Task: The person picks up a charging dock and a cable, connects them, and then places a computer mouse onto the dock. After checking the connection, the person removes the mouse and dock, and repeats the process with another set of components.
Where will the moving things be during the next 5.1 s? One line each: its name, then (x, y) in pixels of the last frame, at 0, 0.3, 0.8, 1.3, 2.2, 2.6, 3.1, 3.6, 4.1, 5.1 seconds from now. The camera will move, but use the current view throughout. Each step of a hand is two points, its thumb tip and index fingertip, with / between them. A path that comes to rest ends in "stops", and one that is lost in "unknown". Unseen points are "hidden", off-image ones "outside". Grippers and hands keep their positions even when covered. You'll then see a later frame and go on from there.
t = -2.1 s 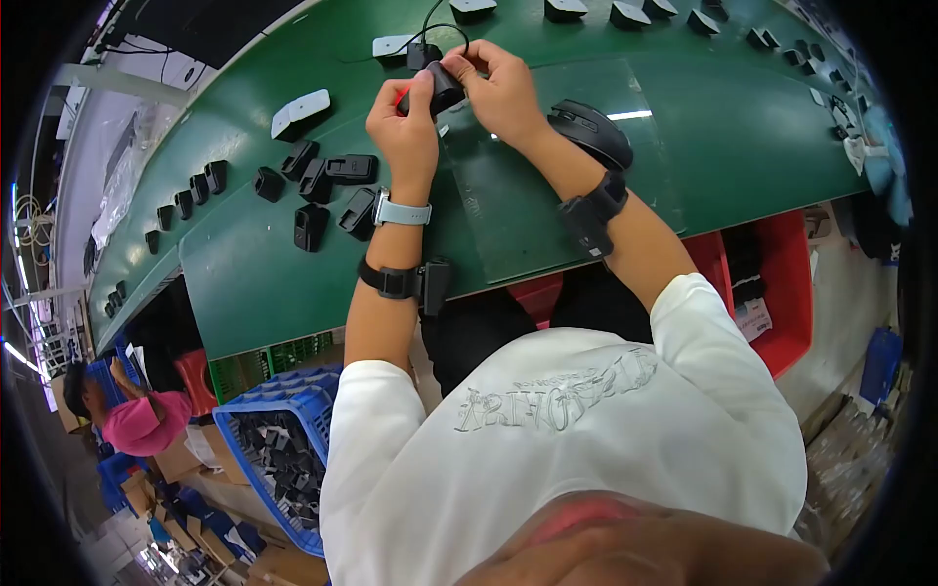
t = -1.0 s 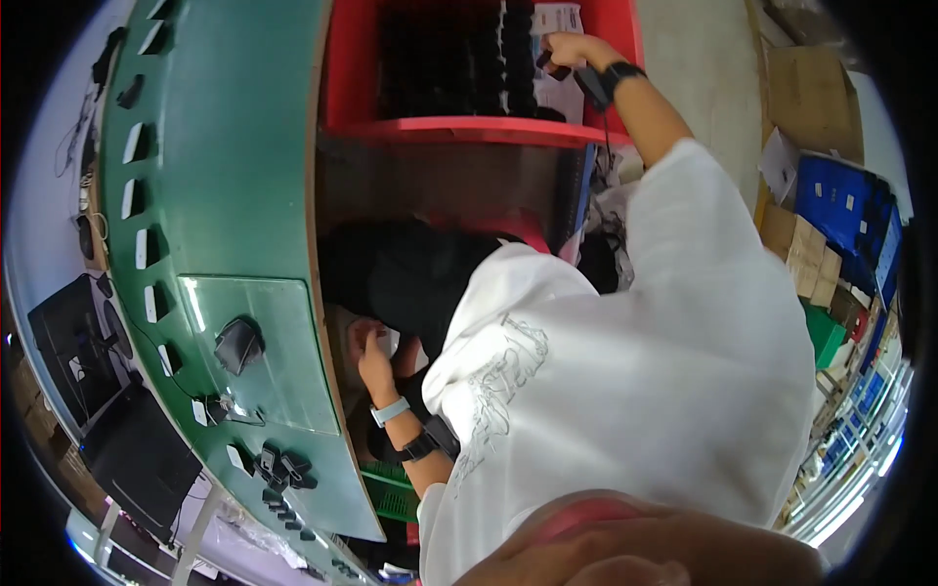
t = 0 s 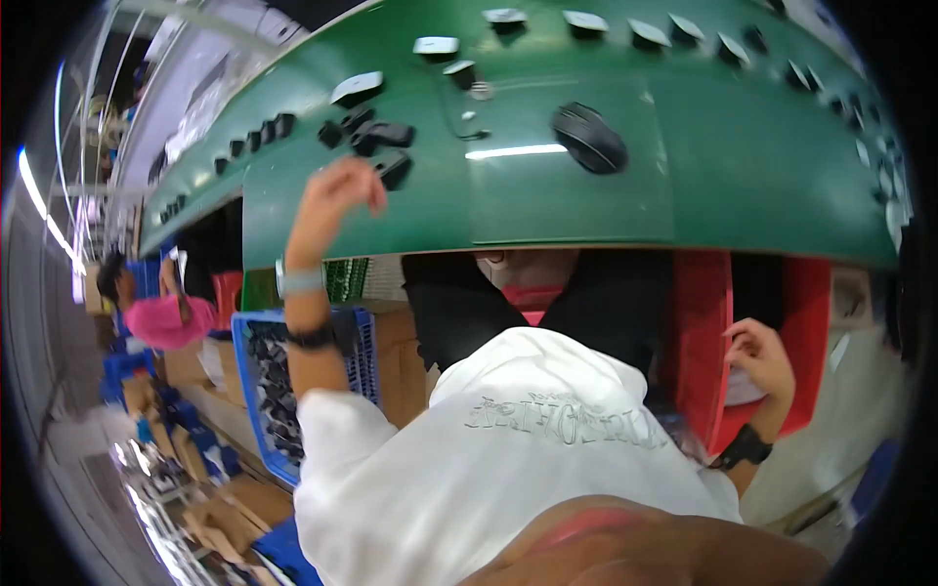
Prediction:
black charging dock: (346, 94) (354, 98) (361, 76) (435, 76) (445, 102) (450, 96) (453, 82) (464, 73) (452, 98) (438, 96)
black computer mouse: (589, 138) (589, 138) (589, 138) (589, 138) (589, 138) (589, 138) (591, 132) (479, 56) (442, 63) (438, 65)
thin black cable: (460, 133) (460, 133) (455, 127) (469, 37) (459, 54) (456, 58) (411, 43) (415, 47) (395, 68) (399, 70)
left hand: (369, 185)/(377, 183) (367, 107)/(364, 79) (355, 71)/(355, 56) (454, 83)/(436, 64) (459, 117)/(452, 94) (460, 115)/(456, 94) (423, 75)/(448, 51) (454, 79)/(444, 57) (431, 78)/(456, 65) (424, 85)/(449, 69)
right hand: (730, 357)/(730, 338) (568, 242)/(562, 224) (493, 133)/(477, 120) (470, 56)/(464, 52) (454, 76)/(454, 70) (452, 75)/(453, 66) (591, 149)/(592, 96) (478, 47)/(488, 25) (444, 97)/(463, 30) (441, 99)/(463, 34)

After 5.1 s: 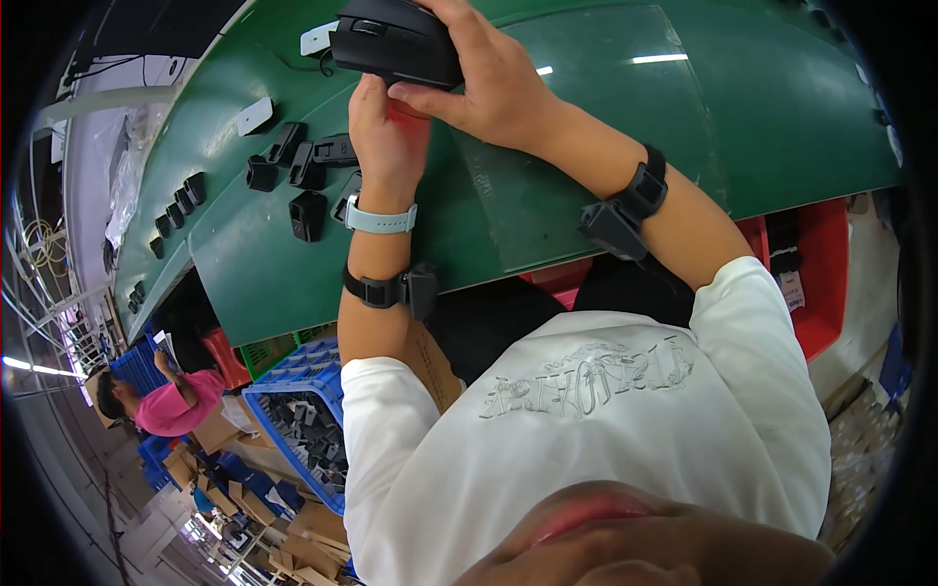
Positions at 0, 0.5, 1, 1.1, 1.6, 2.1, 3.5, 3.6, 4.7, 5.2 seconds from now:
black charging dock: (383, 82) (375, 83) (423, 92) (422, 93) (422, 73) (426, 63) (190, 194) (200, 177) stops
black charging dock: (255, 117) (255, 117) (255, 117) (255, 117) (255, 117) (255, 117) (255, 117) (255, 117) (396, 66) (408, 68)
black computer mouse: (397, 42) (490, 68) (499, 108) stops
thin black cable: (324, 62) (325, 35) (412, 9) (412, 10) (433, 5) (437, 2) outside outside outside outside
left hand: (368, 72)/(396, 39) (330, 72)/(381, 53) (402, 58)/(416, 51) (402, 57)/(420, 51) (382, 73)/(394, 47) (458, 73)/(407, 49) (189, 192)/(174, 205) (197, 177)/(178, 185) (424, 83)/(376, 45) (423, 85)/(391, 33)
right hand: (408, 91)/outside (515, 76)/(479, 36) (435, 103)/(426, 44) (433, 106)/(423, 52) (431, 81)/(432, 36) (424, 73)/(432, 28) outside outside (437, 37)/(437, 34) (444, 43)/(446, 39)

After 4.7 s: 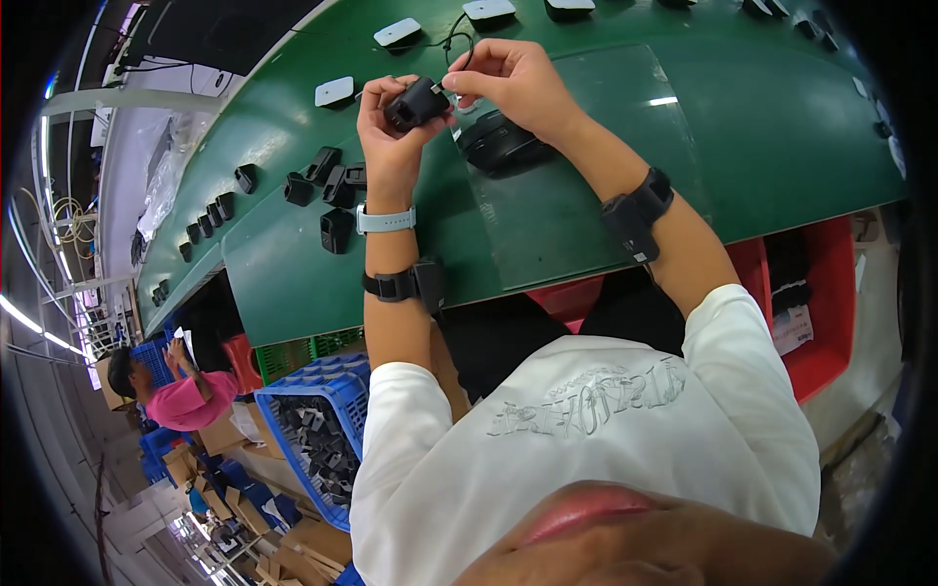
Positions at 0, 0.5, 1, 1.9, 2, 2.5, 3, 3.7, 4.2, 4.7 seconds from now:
black charging dock: (418, 104) (425, 106) (389, 100) (429, 84) (428, 85) hidden hidden hidden (402, 105) (397, 118)
black computer mouse: (506, 142) (506, 142) (482, 118) (455, 45) (450, 49) (431, 69) (427, 76) (431, 90) (456, 69) (494, 165)
thin black cable: (466, 38) (468, 43) (345, 77) (370, 61) (367, 63) (371, 74) (357, 73) (363, 74) (362, 73) (402, 65)
left hand: (441, 119)/(402, 85) (439, 121)/(415, 75) (366, 97)/(393, 68) (437, 95)/(407, 73) (441, 96)/(405, 73) (402, 96)/(439, 75) (409, 101)/(442, 82) (409, 105)/(436, 88) (360, 103)/(411, 83) (394, 100)/(406, 95)
right hand: (450, 80)/(451, 78) (456, 86)/(459, 82) (521, 127)/(478, 92) (470, 53)/(459, 32) (461, 62)/(457, 35) (436, 118)/(445, 32) (433, 127)/(443, 34) (430, 137)/(462, 48) (474, 101)/(466, 33) (485, 147)/(449, 97)

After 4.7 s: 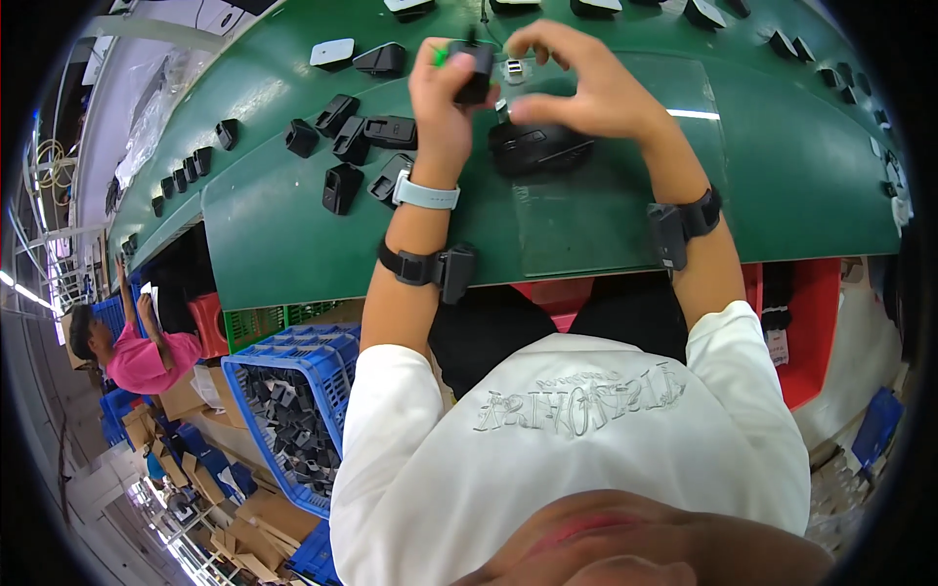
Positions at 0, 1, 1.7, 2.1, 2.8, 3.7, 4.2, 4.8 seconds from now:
black charging dock: (469, 70) (516, 55) (496, 68) (520, 53) (288, 57) (237, 127) stops
thin black cable: (478, 18) (550, 27) (538, 5) outside outside outside outside (561, 5)
left hand: (461, 52)/(470, 51) (535, 84)/(498, 36) (523, 72)/(497, 46) (536, 79)/(509, 42) (309, 59)/(287, 60) outside (168, 299)/(111, 355) (137, 420)/(136, 469)
right hand: (542, 126)/(516, 65) (524, 56)/(525, 30) (522, 52)/(514, 32) (549, 30)/(533, 29) (586, 18)/(576, 21) (542, 17)/(541, 22) (548, 9)/(549, 17) (553, 35)/(555, 42)

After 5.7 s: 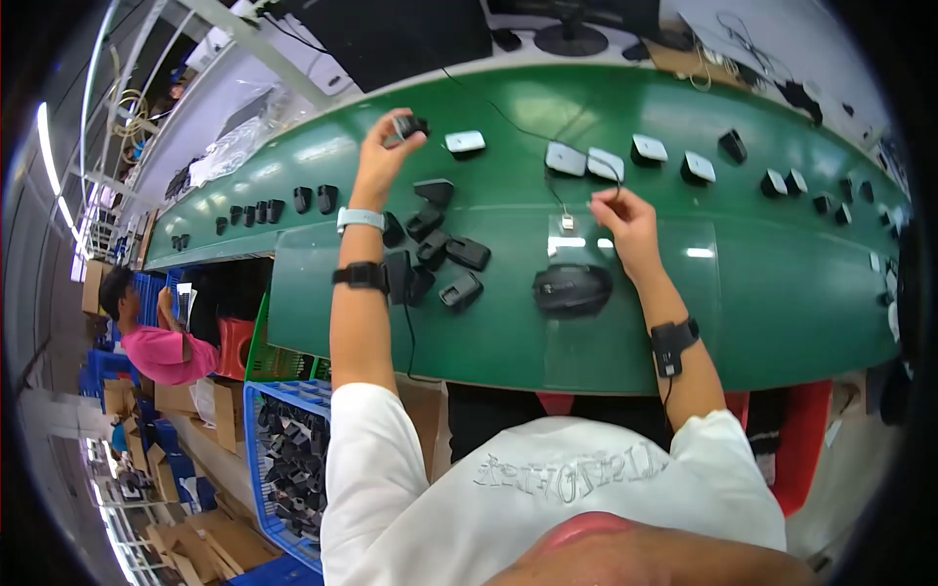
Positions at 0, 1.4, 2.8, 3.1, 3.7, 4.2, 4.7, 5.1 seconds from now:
black charging dock: (406, 129) (559, 217) (549, 222) (550, 223) (537, 212) (527, 204) (566, 232) (570, 222)
black computer mouse: (572, 290) (572, 290) (584, 203) (587, 203) (579, 209) (569, 282) stops
thin black cable: (611, 170) (588, 209) (517, 182) (517, 185) (509, 188) (513, 150) (589, 184) (608, 181)
left hand: (425, 148)/(414, 121) (572, 237)/(569, 213) (566, 222)/(562, 195) (566, 229)/(563, 195) (561, 232)/(557, 200) (499, 188)/(526, 187) (554, 208)/(556, 196) (537, 201)/(549, 185)
right hand: (595, 202)/(595, 200) (589, 224)/(589, 197) (572, 241)/(603, 177) (568, 242)/(606, 177) (564, 247)/(597, 180) (578, 299)/(566, 256) (568, 251)/(568, 214) (579, 226)/(577, 202)

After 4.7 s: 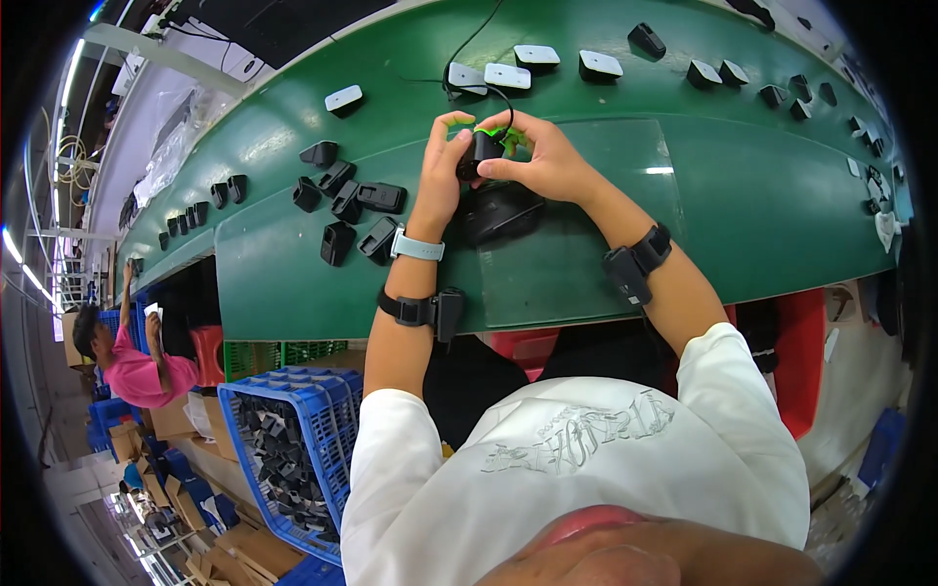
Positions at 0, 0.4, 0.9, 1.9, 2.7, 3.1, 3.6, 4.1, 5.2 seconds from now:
black charging dock: (481, 152) (482, 141) (488, 132) (259, 137) (258, 176) stops
black charging dock: (319, 154) (319, 154) (319, 154) (319, 154) (296, 143) (430, 124) (475, 148) (482, 152) (473, 130)
black computer mouse: (501, 214) (501, 214) (501, 214) (501, 214) (501, 214) (501, 214) (501, 214) (501, 214) (510, 110)
thin black cable: (501, 98) (523, 91) (529, 85) (526, 81) (510, 86) (515, 78) (527, 95) (514, 102) (430, 93)
left hand: (464, 131)/(469, 119) (441, 126)/(455, 108) (501, 154)/(481, 116) (285, 133)/(261, 137) (303, 134)/(301, 132) (406, 93)/(439, 106) (489, 148)/(485, 139) (483, 134)/(494, 137) (482, 137)/(464, 103)
right hand: (487, 173)/(483, 135) (496, 144)/(493, 120) (514, 113)/(500, 107) (527, 111)/(527, 113) (505, 118)/(507, 121) (516, 111)/(510, 112) (513, 127)/(509, 126) (505, 136)/(505, 133) (515, 130)/(524, 83)

